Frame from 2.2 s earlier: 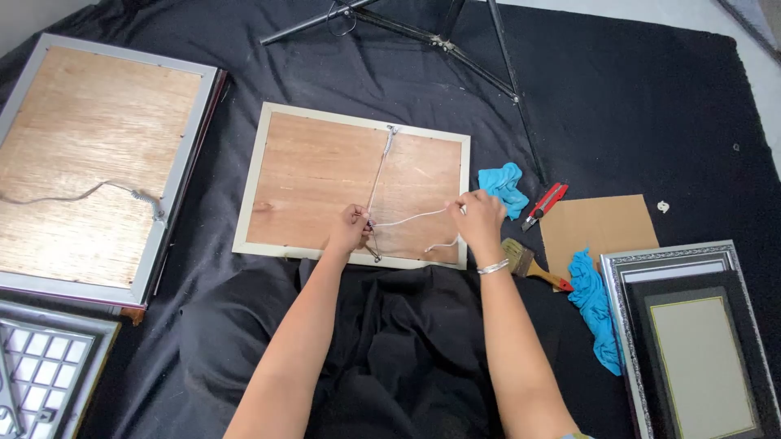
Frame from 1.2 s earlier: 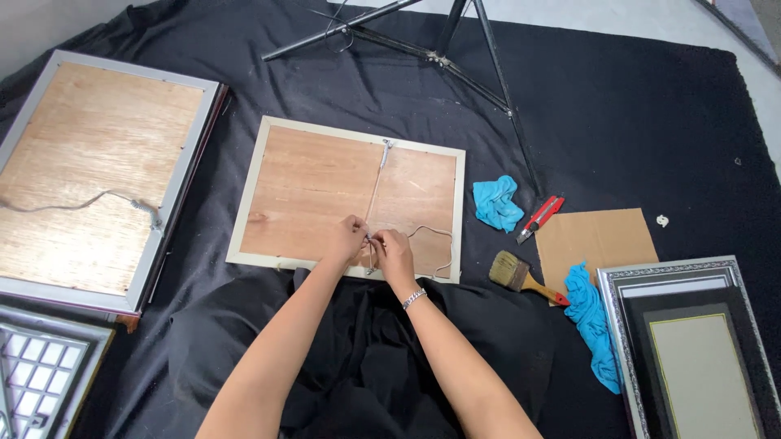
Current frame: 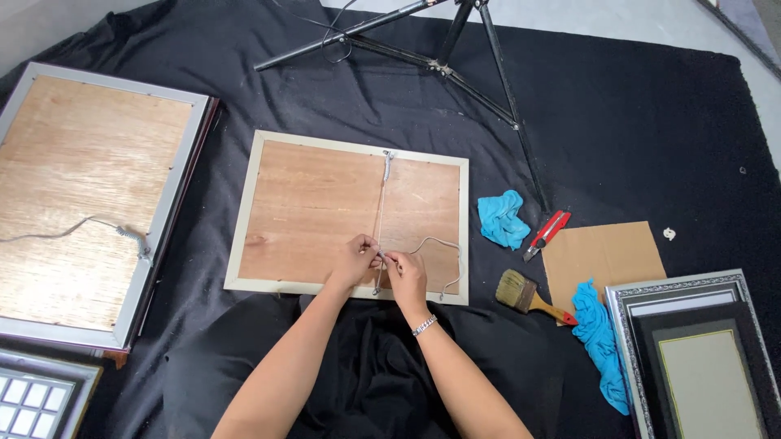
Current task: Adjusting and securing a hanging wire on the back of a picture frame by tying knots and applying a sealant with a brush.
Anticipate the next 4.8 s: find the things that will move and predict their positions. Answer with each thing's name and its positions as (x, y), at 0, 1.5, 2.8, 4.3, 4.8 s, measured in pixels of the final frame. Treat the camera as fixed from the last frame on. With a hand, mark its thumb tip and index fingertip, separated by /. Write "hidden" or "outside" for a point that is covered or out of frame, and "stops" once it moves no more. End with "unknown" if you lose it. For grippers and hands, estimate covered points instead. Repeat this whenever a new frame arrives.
right hand: (385, 259)/(387, 258) (373, 273)/(381, 273) (419, 267)/(419, 264) (380, 265)/(383, 264) (377, 269)/(377, 266)

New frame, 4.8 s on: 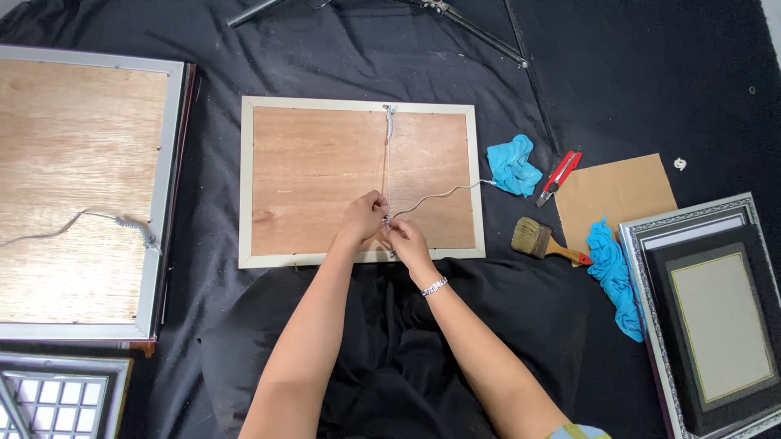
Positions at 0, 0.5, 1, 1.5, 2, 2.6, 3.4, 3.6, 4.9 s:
right hand: (385, 229)/(384, 225) (385, 230)/(386, 228) (404, 220)/(403, 223) (445, 207)/(445, 205) (398, 220)/(397, 217) (393, 223)/(398, 221) (379, 238)/(382, 229) (380, 232)/(384, 231) (455, 197)/(457, 195)

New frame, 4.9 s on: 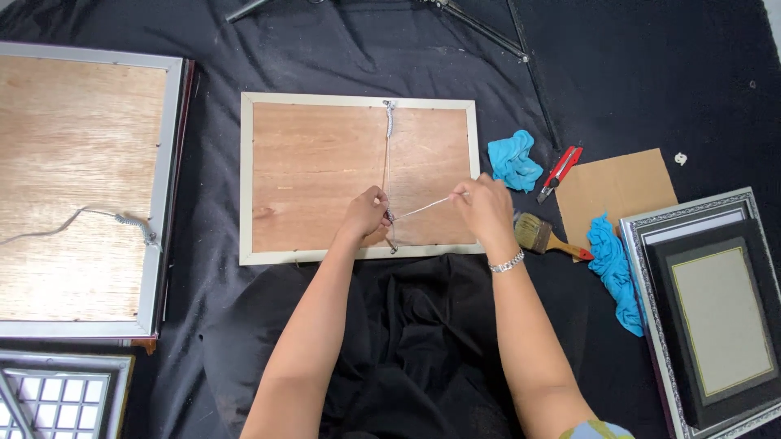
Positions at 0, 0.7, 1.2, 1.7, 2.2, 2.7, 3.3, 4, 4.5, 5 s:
right hand: (455, 199)/(457, 197) (392, 222)/(395, 220) (392, 222)/(394, 220) (380, 234)/(384, 232) (397, 226)/(401, 225) (418, 212)/(420, 220) (412, 220)/(409, 212) (394, 224)/(390, 224) (384, 228)/(390, 229) (403, 220)/(403, 223)

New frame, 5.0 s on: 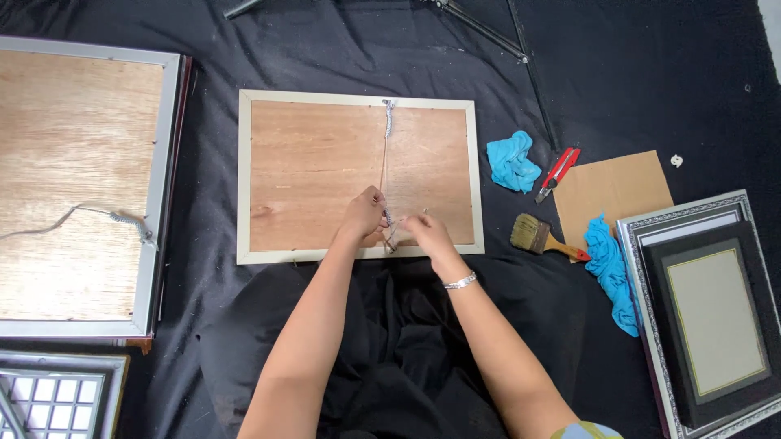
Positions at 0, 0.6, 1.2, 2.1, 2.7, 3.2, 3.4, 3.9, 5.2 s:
right hand: (402, 221)/(402, 224) (452, 200)/(457, 198) (394, 223)/(398, 223) (380, 236)/(387, 233) (392, 229)/(392, 236) (427, 219)/(430, 231) (441, 205)/(446, 205) (395, 225)/(398, 223) (392, 232)/(397, 230)

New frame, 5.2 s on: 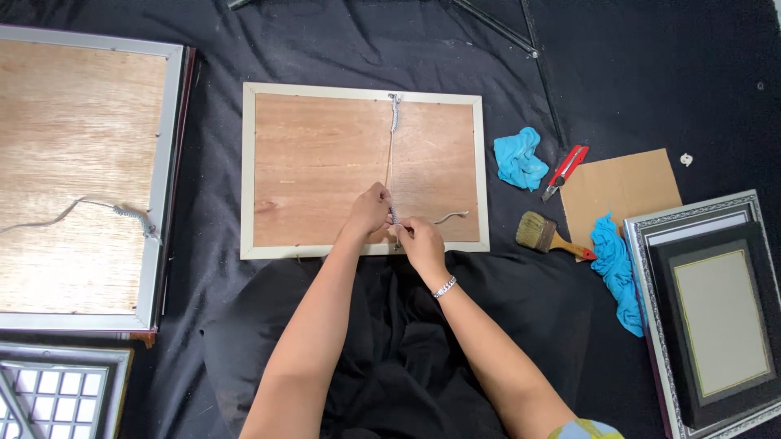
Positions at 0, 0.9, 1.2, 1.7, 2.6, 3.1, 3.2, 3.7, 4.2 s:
right hand: (395, 230)/(400, 228) (450, 204)/(455, 206) (424, 213)/(426, 206) (397, 223)/(403, 224) (386, 234)/(394, 231) (393, 231)/(397, 235) (400, 230)/(400, 237) (439, 209)/(442, 201) (395, 229)/(400, 224)

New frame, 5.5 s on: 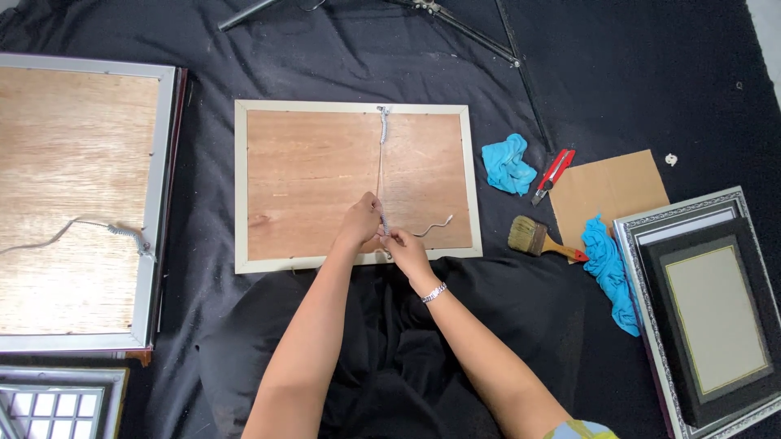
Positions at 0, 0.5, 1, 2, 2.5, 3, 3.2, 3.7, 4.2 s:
right hand: (381, 240)/(383, 237) (380, 239)/(383, 240) (388, 239)/(392, 239) (392, 236)/(392, 243) (407, 233)/(407, 239) (438, 221)/(435, 218) (446, 219)/(444, 217) (387, 235)/(389, 230) (388, 233)/(393, 230)

